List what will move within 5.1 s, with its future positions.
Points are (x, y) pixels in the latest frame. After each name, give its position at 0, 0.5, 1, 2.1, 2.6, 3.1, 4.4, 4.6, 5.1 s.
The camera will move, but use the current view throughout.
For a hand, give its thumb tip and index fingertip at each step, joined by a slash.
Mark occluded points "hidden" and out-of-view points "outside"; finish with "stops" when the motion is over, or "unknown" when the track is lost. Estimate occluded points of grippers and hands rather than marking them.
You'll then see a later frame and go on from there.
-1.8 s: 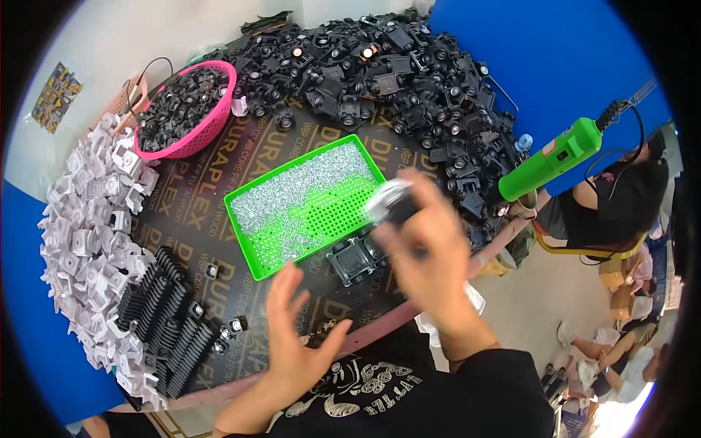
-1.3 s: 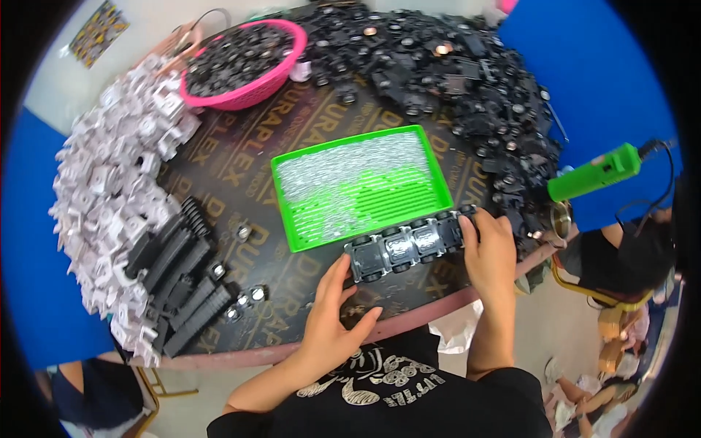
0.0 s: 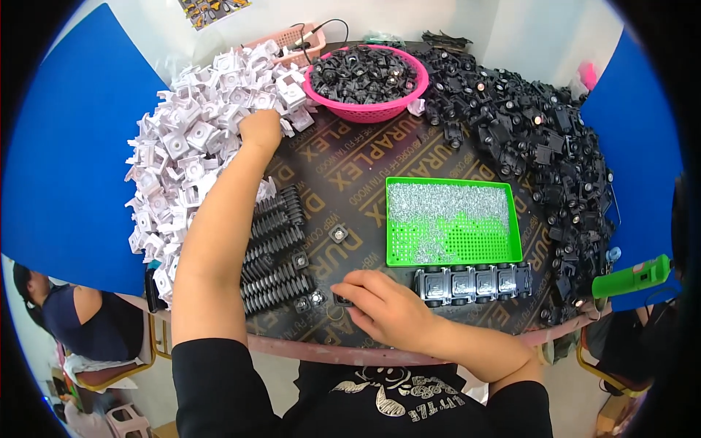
white plastic toy body: hidden (333, 199) (363, 250) (362, 256) (376, 267) (395, 372) (347, 247) (352, 249) (356, 257)
black square piece with metal disc: (343, 298) (412, 235) (387, 241) (390, 250) (393, 265) (411, 360) (353, 236) hidden hidden
black square plastic plate: hidden hidden hidden hidden hidden hidden (370, 241) (369, 247) (376, 262)
left hand: (271, 127)/(270, 126) (332, 192)/(334, 159) (381, 279)/(369, 215) (381, 285)/(372, 223) (397, 298)/(382, 240) (414, 381)/(406, 330) (357, 262)/(356, 212) (364, 266)/(361, 216) (361, 267)/(376, 223)
right hand: (355, 310)/(339, 286) (407, 253)/(415, 219) (397, 255)/(389, 224) (397, 260)/(386, 231) (402, 273)/(382, 242) (286, 277)/(263, 259) (364, 248)/(364, 230) (367, 249)/(367, 230) (371, 265)/(375, 250)

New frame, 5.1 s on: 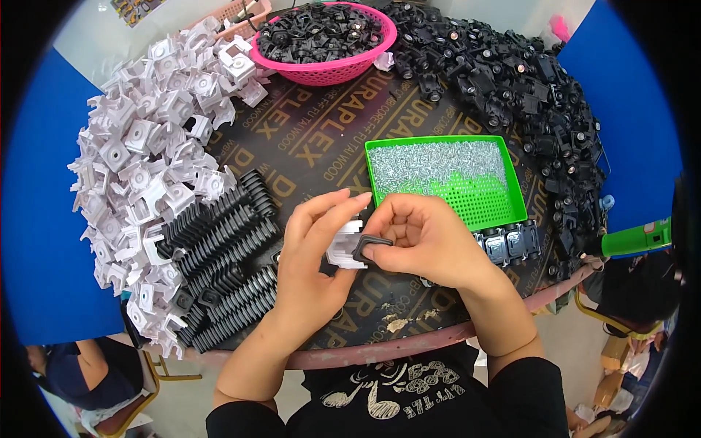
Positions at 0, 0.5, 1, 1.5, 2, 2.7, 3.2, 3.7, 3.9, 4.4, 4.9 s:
white plastic toy body: (346, 245) (358, 244) (358, 246) (341, 231) (367, 240) (346, 232) (358, 244) (352, 238) (350, 239) (362, 236) (329, 248)
black square piece with metal disc: hidden hidden hidden (361, 224) (388, 234) hidden hidden hidden hidden hidden hidden
black square plastic plate: (372, 247) (375, 260) (377, 256) (328, 236) (353, 244) hidden hidden hidden hidden hidden hidden
black wheeled toy chassis: hidden hidden hidden hidden (553, 144) (370, 222) (386, 234) (374, 229) (372, 230) (367, 241) (347, 256)
left hand: (353, 254)/(366, 200) (351, 265)/(388, 218) (363, 267)/(386, 217) (371, 264)/(340, 201) (390, 274)/(364, 206) (386, 260)/(345, 195) (386, 271)/(362, 194) (383, 263)/(348, 192) (384, 265)/(352, 194) (386, 264)/(342, 196) (367, 264)/(339, 240)
right hand: (367, 252)/(369, 232) (376, 262)/(372, 250) (377, 262)/(372, 247) (485, 161)/(492, 147) (550, 148)/(562, 140) (387, 257)/(387, 202) (396, 276)/(388, 241) (386, 271)/(381, 238) (381, 271)/(385, 219) (374, 259)/(391, 221) (356, 293)/(370, 245)

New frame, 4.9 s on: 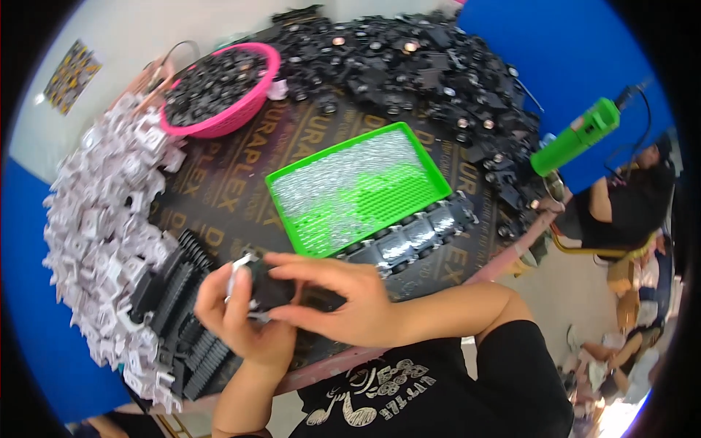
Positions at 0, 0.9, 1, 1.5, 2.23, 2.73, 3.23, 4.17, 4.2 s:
white plastic toy body: (243, 283) (359, 216) (462, 183) hidden hidden hidden hidden hidden hidden
black wheeled toy chassis: (268, 285) (380, 218) (482, 181) (474, 204) (468, 207) stops
white plastic toy body: hidden hidden hidden hidden hidden (146, 204) (255, 246) (262, 259) (262, 260)
black square piece with metal disc: (248, 256) (248, 256) (248, 256) (248, 256) (255, 269) (286, 202) (277, 222) (272, 246) (272, 249)
left hand: (290, 286)/(240, 275) (342, 308)/(295, 274) (356, 322)/(334, 272) (353, 306)/(341, 277) (172, 239)/(157, 237) (152, 196)/(145, 205) (286, 261)/(232, 219) (301, 278)/(237, 228) (302, 278)/(237, 230)
right hand: (281, 315)/(276, 270) (386, 253)/(410, 241) (464, 200)/(481, 200) (452, 207)/(468, 181) (265, 282)/(247, 260) (287, 211)/(289, 184) (285, 246)/(278, 221) (307, 245)/(266, 227) (307, 247)/(266, 230)

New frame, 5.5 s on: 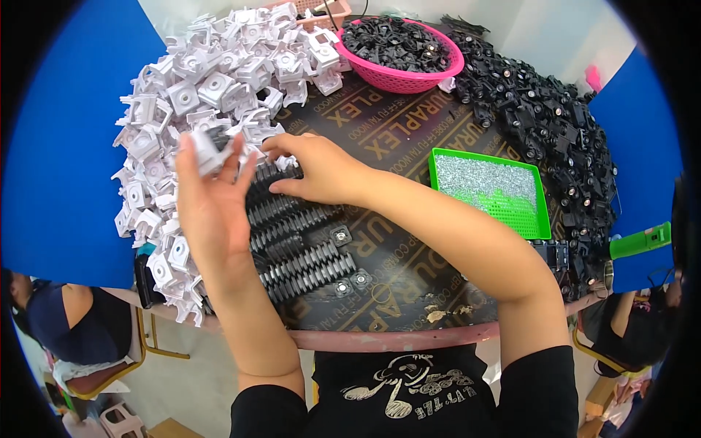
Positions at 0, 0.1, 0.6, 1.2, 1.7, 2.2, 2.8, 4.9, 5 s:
white plastic toy body: (210, 148) (222, 146) (291, 158) (421, 216) (418, 220) (421, 230) (435, 242) (421, 228) (420, 229)
black square piece with metal disc: (219, 137) (235, 140) (305, 153) (427, 208) hidden hidden hidden hidden hidden
black square plastic plate: hidden (280, 173) (366, 149) (453, 215) (445, 216) (436, 222) (446, 237) hidden hidden
left hand: (177, 147)/(198, 136) (194, 137)/(215, 132) (324, 175)/(281, 124) (434, 244)/(431, 183) (426, 244)/(438, 189) (433, 248)/(436, 192) (445, 268)/(455, 209) (446, 259)/(426, 198) (444, 259)/(426, 198)
right hand: (279, 189)/(269, 157) (272, 189)/(263, 161) (362, 142)/(346, 138) (450, 219)/(451, 203) (444, 217)/(438, 209) (432, 223)/(431, 220) (447, 240)/(455, 238) (442, 264)/(447, 205) (443, 263)/(448, 205)

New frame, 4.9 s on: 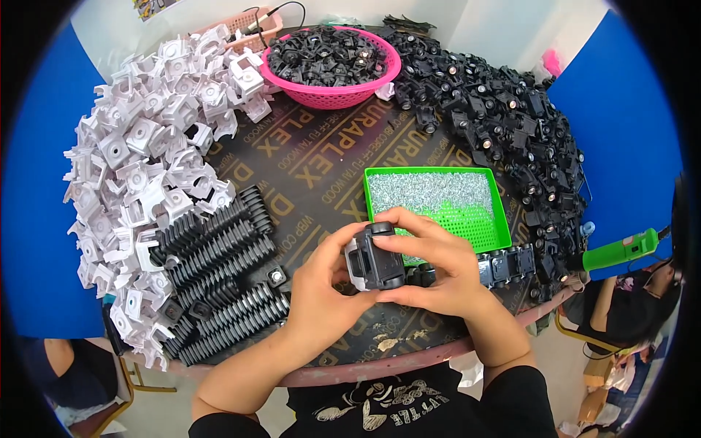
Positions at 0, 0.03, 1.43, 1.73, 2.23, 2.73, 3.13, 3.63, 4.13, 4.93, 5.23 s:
black and white toy car: (499, 268) (499, 268) (499, 268) (499, 268) (486, 272) stops
black wheeled toy chassis: (520, 262) (520, 262) (520, 262) (520, 262) (506, 267) stops
white plastic toy body: (355, 264) (355, 264) (467, 243) hidden hidden hidden hidden hidden hidden hidden hidden
black wheeled toy chassis: (380, 257) (380, 258) (472, 255) (541, 251) (527, 263) (521, 263) stops
white plastic toy body: hidden hidden hidden hidden hidden hidden hidden hidden (206, 45) (380, 269) (362, 257)
black square piece with metal disc: (277, 277) (277, 277) (277, 277) (277, 277) (277, 277) (276, 268) (337, 285) (420, 229) (408, 223) (400, 232) (437, 232)
black and white toy car: hidden hidden (442, 287) (442, 287) (410, 290) stops
black and white toy car: (464, 277) (464, 277) (464, 277) (464, 277) (439, 284) (434, 286) (434, 286) (434, 286) (434, 286) (434, 286) hidden
black and white toy car: (483, 271) (483, 271) (483, 271) (483, 271) (463, 275) (463, 271) (463, 271) (463, 271) (463, 271) hidden hidden
left hand: (389, 290)/(362, 227) (387, 290)/(361, 227) (404, 320)/(402, 266) (404, 326)/(402, 283) (365, 313)/(376, 281) (245, 251)/(243, 241) (258, 221)/(251, 211) (246, 99)/(226, 56) (222, 56)/(211, 55) (347, 243)/(378, 227) (365, 289)/(359, 209)
right hand: (381, 300)/(377, 240) (381, 299)/(378, 240) (473, 283)/(500, 293) (539, 255)/(547, 253) (525, 259)/(537, 257) (298, 289)/(282, 274) (335, 296)/(339, 278) (405, 245)/(419, 209) (399, 239)/(410, 197) (406, 245)/(397, 205) (425, 253)/(447, 208)

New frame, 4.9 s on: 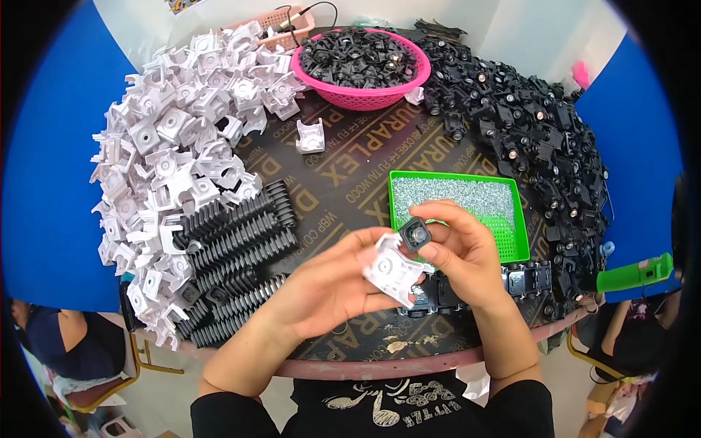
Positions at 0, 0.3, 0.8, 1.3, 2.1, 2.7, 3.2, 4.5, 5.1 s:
white plastic toy body: (394, 269) (377, 256) (375, 255) (378, 258) (429, 420) (430, 411) (361, 245) (380, 275) (388, 254)
black square piece with metal disc: (415, 234) (450, 236) (409, 250) hidden hidden hidden (374, 240) hidden (411, 254)
black square plastic plate: hidden hidden hidden hidden (260, 276) (278, 261) (414, 229) (388, 276) (375, 257)
left hand: (363, 241)/(396, 228) (376, 287)/(379, 209) (396, 297)/(368, 215) (399, 292)/(372, 232) (433, 414)/(449, 394) (438, 408)/(435, 377) (382, 274)/(354, 206) (388, 290)/(396, 242) (404, 289)/(386, 221)
right hand: (421, 248)/(416, 208) (439, 257)/(463, 214) (408, 271)/(418, 237) (404, 276)/(402, 247) (272, 286)/(251, 268) (278, 265)/(268, 250) (415, 255)/(420, 204) (380, 283)/(400, 256) (494, 143)/(503, 141)

